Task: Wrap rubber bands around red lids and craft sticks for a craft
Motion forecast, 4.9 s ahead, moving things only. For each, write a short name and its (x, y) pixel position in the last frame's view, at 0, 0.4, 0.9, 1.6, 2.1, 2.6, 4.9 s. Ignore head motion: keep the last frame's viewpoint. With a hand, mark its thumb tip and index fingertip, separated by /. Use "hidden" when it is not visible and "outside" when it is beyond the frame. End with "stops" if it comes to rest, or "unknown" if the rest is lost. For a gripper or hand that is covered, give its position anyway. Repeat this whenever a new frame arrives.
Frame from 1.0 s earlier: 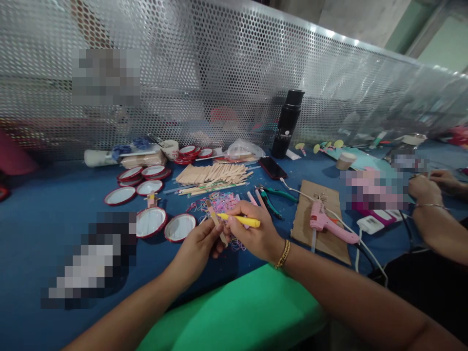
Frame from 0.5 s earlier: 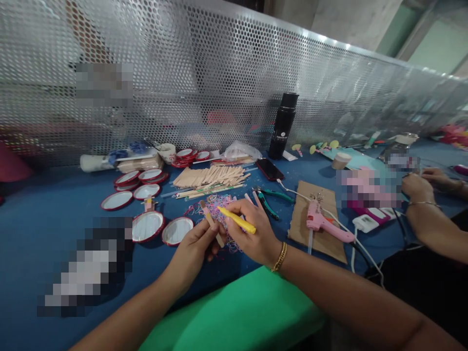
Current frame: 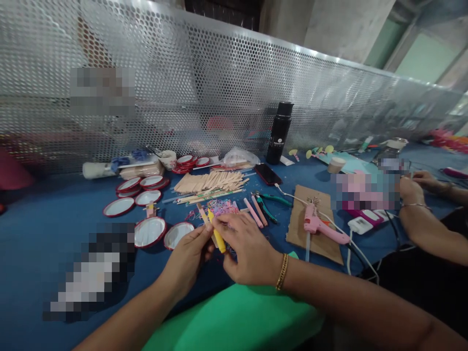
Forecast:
right hand: (228, 256)/(210, 223) (253, 185)/(255, 178) (256, 177)/(272, 171) (259, 176)/(272, 172) unknown

